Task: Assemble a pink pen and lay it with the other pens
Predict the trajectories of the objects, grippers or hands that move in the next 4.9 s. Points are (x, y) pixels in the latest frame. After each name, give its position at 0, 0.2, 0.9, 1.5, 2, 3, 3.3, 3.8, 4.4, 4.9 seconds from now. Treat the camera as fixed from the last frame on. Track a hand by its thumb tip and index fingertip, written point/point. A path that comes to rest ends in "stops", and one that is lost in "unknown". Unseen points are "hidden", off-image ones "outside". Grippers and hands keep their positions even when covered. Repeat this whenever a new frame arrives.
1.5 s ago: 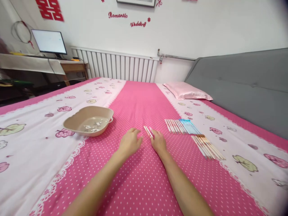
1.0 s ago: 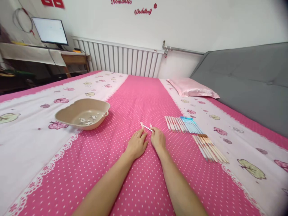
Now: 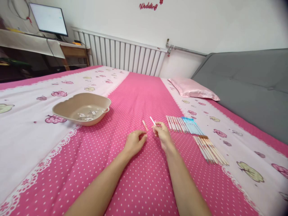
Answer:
pink pen barrel: (145, 125) (145, 125) (145, 125) (145, 125) (145, 125) (145, 125) (145, 125) (145, 125) (148, 132) (152, 122)
white pen refill: (146, 126) (144, 126) (144, 130) (161, 118) (161, 117) (153, 122) (146, 126) (138, 122) (139, 123) (142, 124)
clear pen tip section: hidden hidden hidden (146, 132) (148, 135) (148, 134) (145, 132) (138, 127) (138, 128) (141, 130)
left hand: (146, 135)/(148, 134) (145, 129)/(149, 135) (148, 132)/(147, 131) (149, 135)/(150, 131) (150, 136)/(151, 133) (151, 136)/(151, 132) (149, 134)/(149, 130) (142, 129)/(141, 126) (142, 129)/(141, 127) (145, 132)/(144, 130)

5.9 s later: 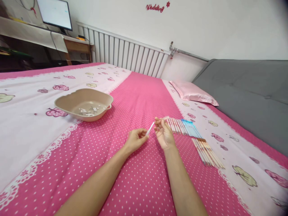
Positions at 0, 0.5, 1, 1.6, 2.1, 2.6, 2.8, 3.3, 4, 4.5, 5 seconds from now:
pink pen barrel: (163, 119) (163, 118) (161, 118) (158, 119) (156, 120) (155, 121) (154, 120) (153, 121) stops
right hand: (162, 120)/(161, 120) (162, 119)/(160, 117) (160, 120)/(158, 118) (157, 121)/(156, 119) (155, 122)/(154, 119) (154, 123)/(152, 120) (154, 122)/(152, 119) (153, 123)/(151, 119) (151, 125)/(150, 120) stops

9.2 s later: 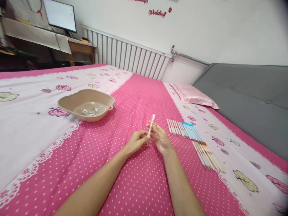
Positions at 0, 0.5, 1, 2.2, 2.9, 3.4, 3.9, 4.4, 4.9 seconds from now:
pink pen barrel: (152, 124) (151, 124) (151, 124) (150, 124) (152, 125) (150, 125) (150, 125) (146, 125) (134, 120)
clear pen tip section: (148, 136) (148, 136) (148, 137) (148, 137) (149, 136) (147, 137) (148, 137) (146, 137) (138, 129)
left hand: (152, 137)/(154, 137) (151, 137)/(152, 139) (150, 136)/(152, 138) (150, 136)/(152, 138) (153, 137)/(152, 138) (151, 135)/(152, 138) (153, 137)/(150, 139) (151, 136)/(148, 137) (140, 128)/(137, 131)
right hand: (153, 126)/(151, 124) (151, 128)/(152, 123) (152, 126)/(150, 122) (152, 127)/(150, 123) (150, 129)/(152, 123) (151, 128)/(150, 123) (149, 129)/(150, 124) (148, 128)/(148, 123) (138, 136)/(139, 134)

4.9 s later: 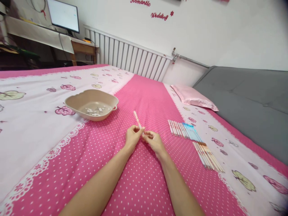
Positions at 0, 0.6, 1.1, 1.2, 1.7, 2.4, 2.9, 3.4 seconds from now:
pink pen barrel: (138, 120) (159, 124) (178, 154) (178, 159) (176, 159) (206, 154) (202, 151) (203, 151)
left hand: (144, 128)/(141, 131) (138, 139)/(137, 137) (128, 178)/(127, 164) (124, 190)/(125, 171) outside/(115, 184) (114, 209)/(117, 179) (114, 207)/(118, 178) (114, 207)/(119, 177)
right hand: (142, 135)/(143, 133) (159, 136)/(157, 135) (180, 171)/(177, 169) (181, 177)/(178, 173) (180, 179)/(177, 175) (209, 168)/(205, 165) (206, 163)/(202, 161) (207, 162)/(205, 161)

